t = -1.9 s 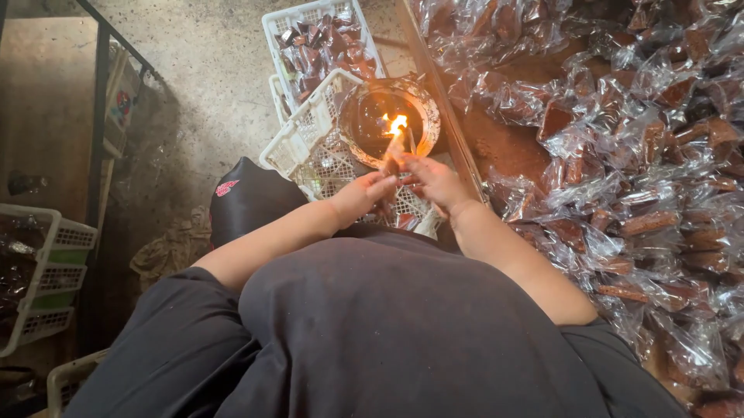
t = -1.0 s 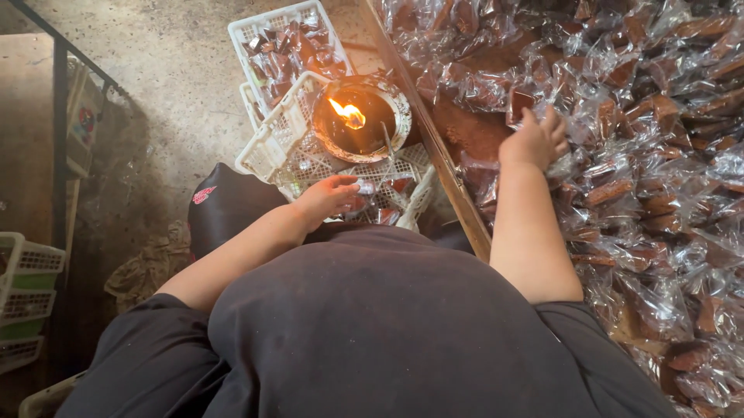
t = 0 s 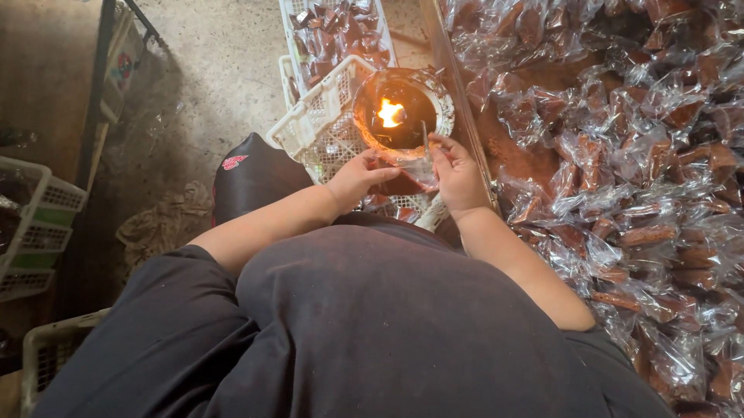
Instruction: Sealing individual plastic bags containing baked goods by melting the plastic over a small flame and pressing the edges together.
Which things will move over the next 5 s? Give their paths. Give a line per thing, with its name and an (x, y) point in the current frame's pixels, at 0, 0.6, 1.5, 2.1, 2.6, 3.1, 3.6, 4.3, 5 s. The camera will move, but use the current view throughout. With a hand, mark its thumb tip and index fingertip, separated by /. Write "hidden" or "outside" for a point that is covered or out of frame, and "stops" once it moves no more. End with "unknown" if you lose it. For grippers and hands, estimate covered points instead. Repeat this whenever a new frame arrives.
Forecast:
brown cake slice in clear bag: (405, 178) (408, 176) (406, 171) (380, 184) hidden hidden hidden hidden hidden
brown cake slice in clear bag: hidden hidden hidden hidden (570, 144) (454, 164) (403, 184) (404, 164) (389, 182)
left hand: (400, 170)/(395, 161) (413, 203)/(403, 182) (400, 187)/(397, 159) (389, 170)/(378, 162) (390, 178)/(388, 170) (389, 158)/(410, 180) (399, 170)/(409, 186) (392, 166)/(392, 152) (378, 156)/(384, 174)
right hand: (436, 151)/(431, 136) (422, 156)/(422, 155) (425, 160)/(424, 160) (512, 134)/(529, 123) (580, 135)/(584, 139) (474, 142)/(465, 159) (421, 173)/(417, 178) (437, 153)/(437, 157) (399, 194)/(394, 200)

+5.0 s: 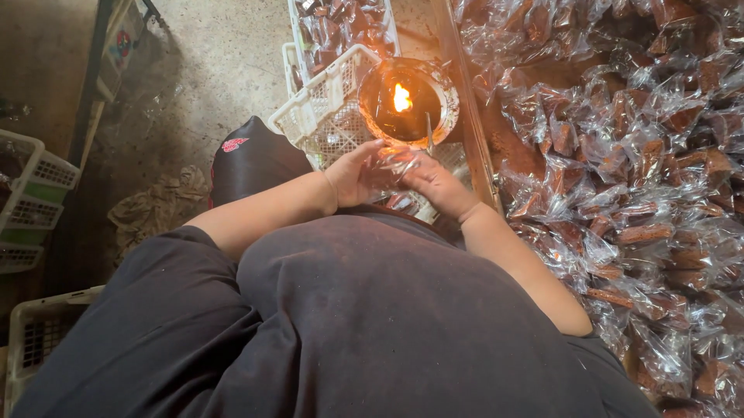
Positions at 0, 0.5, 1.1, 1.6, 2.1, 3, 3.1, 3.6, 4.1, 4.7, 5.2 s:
brown cake slice in clear bag: (393, 166) (402, 163) (405, 165) (393, 143) (410, 166) hidden hidden hidden hidden hidden hidden
brown cake slice in clear bag: hidden hidden hidden hidden hidden (551, 132) (551, 132) (552, 121) (400, 163) (404, 167) (397, 170)
left hand: (383, 139)/(389, 158) (393, 149)/(388, 150) (411, 177)/(407, 151) (402, 144)/(407, 153) (405, 168)/(406, 149) (395, 172)/(392, 166) (396, 173)/(391, 166) (397, 162)/(396, 156) (405, 176)/(404, 147) (404, 168)/(400, 137) (403, 160)/(401, 153)
right hand: (403, 179)/(397, 185) (438, 144)/(468, 105) (417, 156)/(419, 164) (443, 140)/(440, 136) (434, 149)/(433, 151) (532, 143)/(582, 108) (532, 148)/(572, 115) (554, 127)/(593, 118) (413, 167)/(438, 122) (423, 157)/(430, 156) (420, 164)/(408, 148)

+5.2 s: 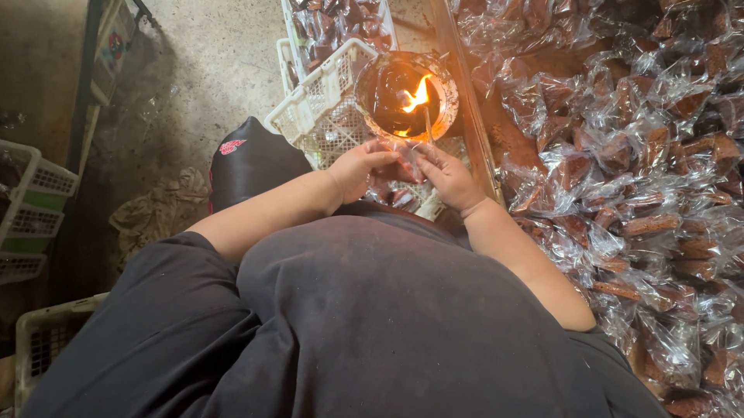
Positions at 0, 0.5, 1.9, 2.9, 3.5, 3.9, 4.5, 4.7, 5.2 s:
brown cake slice in clear bag: (398, 167) (407, 174) (404, 168) (397, 136) (405, 157) (387, 169) hidden hidden hidden
left hand: (403, 157)/(401, 149) (403, 161)/(394, 160) (400, 164)/(391, 119) (403, 148)/(408, 155) (405, 170)/(399, 147) (396, 175)/(391, 159) (404, 167)/(404, 158) (399, 171)/(401, 162) (399, 154)/(407, 151)
right hand: (420, 160)/(408, 144) (439, 143)/(438, 122) (425, 159)/(454, 112) (455, 133)/(451, 136) (427, 154)/(429, 157) (489, 129)/(492, 138) (529, 135)/(530, 130) (522, 159)/(529, 141) (533, 118)/(539, 123)

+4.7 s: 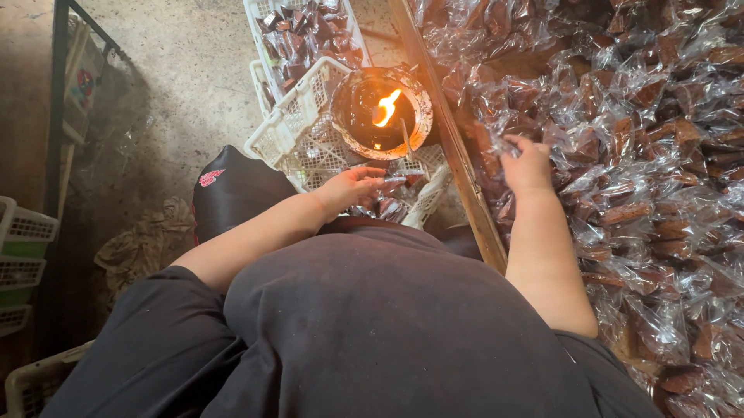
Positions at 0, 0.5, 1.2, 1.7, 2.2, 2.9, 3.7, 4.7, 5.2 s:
brown cake slice in clear bag: (511, 142) (515, 127) (379, 181) (388, 170) (388, 161) (349, 174) hidden hidden hidden
brown cake slice in clear bag: hidden hidden hidden hidden hidden (485, 140) (384, 178) (396, 178) (373, 155)
left hand: (381, 182)/(383, 173) (380, 167)/(387, 162) (382, 166)/(376, 167) (397, 190)/(383, 190) (393, 172)/(395, 177) (366, 178)/(346, 171) (389, 189)/(386, 173) (394, 205)/(386, 192) (380, 155)/(387, 166)
right hand: (499, 158)/(503, 140) (503, 121)/(509, 126) (391, 185)/(394, 176) (441, 143)/(438, 147) (410, 158)/(400, 155) (468, 144)/(475, 131) (401, 176)/(407, 168) (424, 153)/(419, 154) (426, 150)/(423, 145)

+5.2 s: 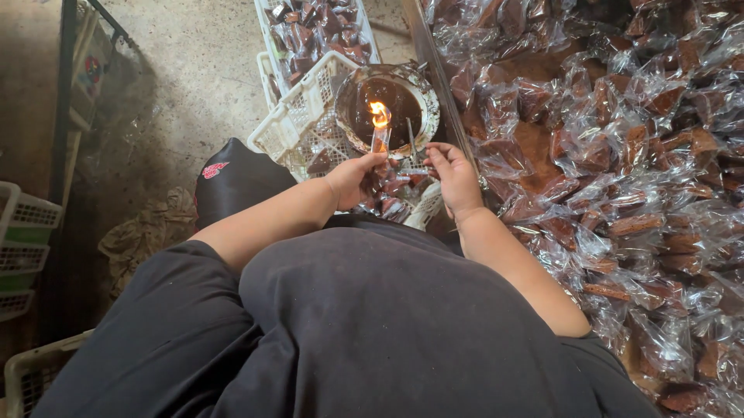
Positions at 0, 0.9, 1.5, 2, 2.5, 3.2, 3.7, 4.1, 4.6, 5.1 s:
brown cake slice in clear bag: (379, 153) (373, 172) hidden hidden hidden hidden hidden hidden hidden hidden
brown cake slice in clear bag: (502, 158) (496, 142) (401, 192) (395, 175) (399, 184) (398, 180) (398, 187) hidden hidden hidden
left hand: (387, 153)/(393, 164) (382, 177)/(359, 162) (380, 176)/(389, 164) (383, 168)/(375, 167) (401, 208)/(395, 195) (404, 196)/(404, 193) (396, 194)/(396, 178) (379, 187)/(373, 180) (331, 181)/(323, 181) (342, 174)/(337, 172)
right hand: (434, 150)/(431, 144) (473, 153)/(490, 129) (425, 171)/(416, 170) (403, 184)/(409, 160) (434, 151)/(429, 157) (406, 163)/(401, 158) (397, 182)/(398, 188) (553, 120)/(570, 107) (540, 135)/(574, 116) (626, 101)/(649, 111)

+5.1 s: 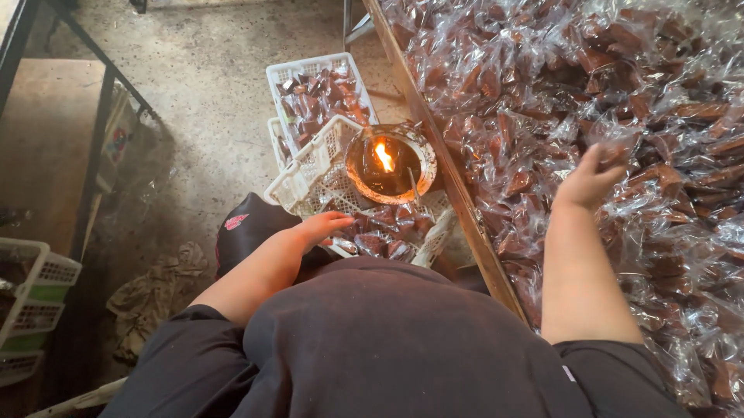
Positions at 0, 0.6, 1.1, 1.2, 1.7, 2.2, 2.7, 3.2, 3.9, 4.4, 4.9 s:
brown cake slice in clear bag: (609, 149) (394, 213) (406, 223) (398, 222) (409, 222) (400, 209) (382, 193) (394, 218) hidden hidden hidden
brown cake slice in clear bag: hidden hidden hidden hidden hidden hidden hidden hidden (505, 163) (385, 213) (391, 226)
left hand: (354, 219)/(348, 218) (394, 230)/(384, 207) (395, 219)/(391, 218) (386, 210)/(381, 211) (405, 249)/(392, 236) (401, 231)/(392, 231) (390, 207)/(390, 207) (395, 227)/(387, 199) (386, 226)/(381, 219) (387, 216)/(386, 204) (390, 225)/(385, 221)
right hand: (593, 145)/(613, 152) (417, 224)/(415, 217) (417, 208)/(412, 189) (413, 230)/(408, 224) (450, 194)/(443, 204) (459, 178)/(452, 177) (440, 188)/(435, 185) (409, 216)/(416, 226) (500, 173)/(495, 169) (444, 190)/(439, 192) (414, 217)/(404, 203)

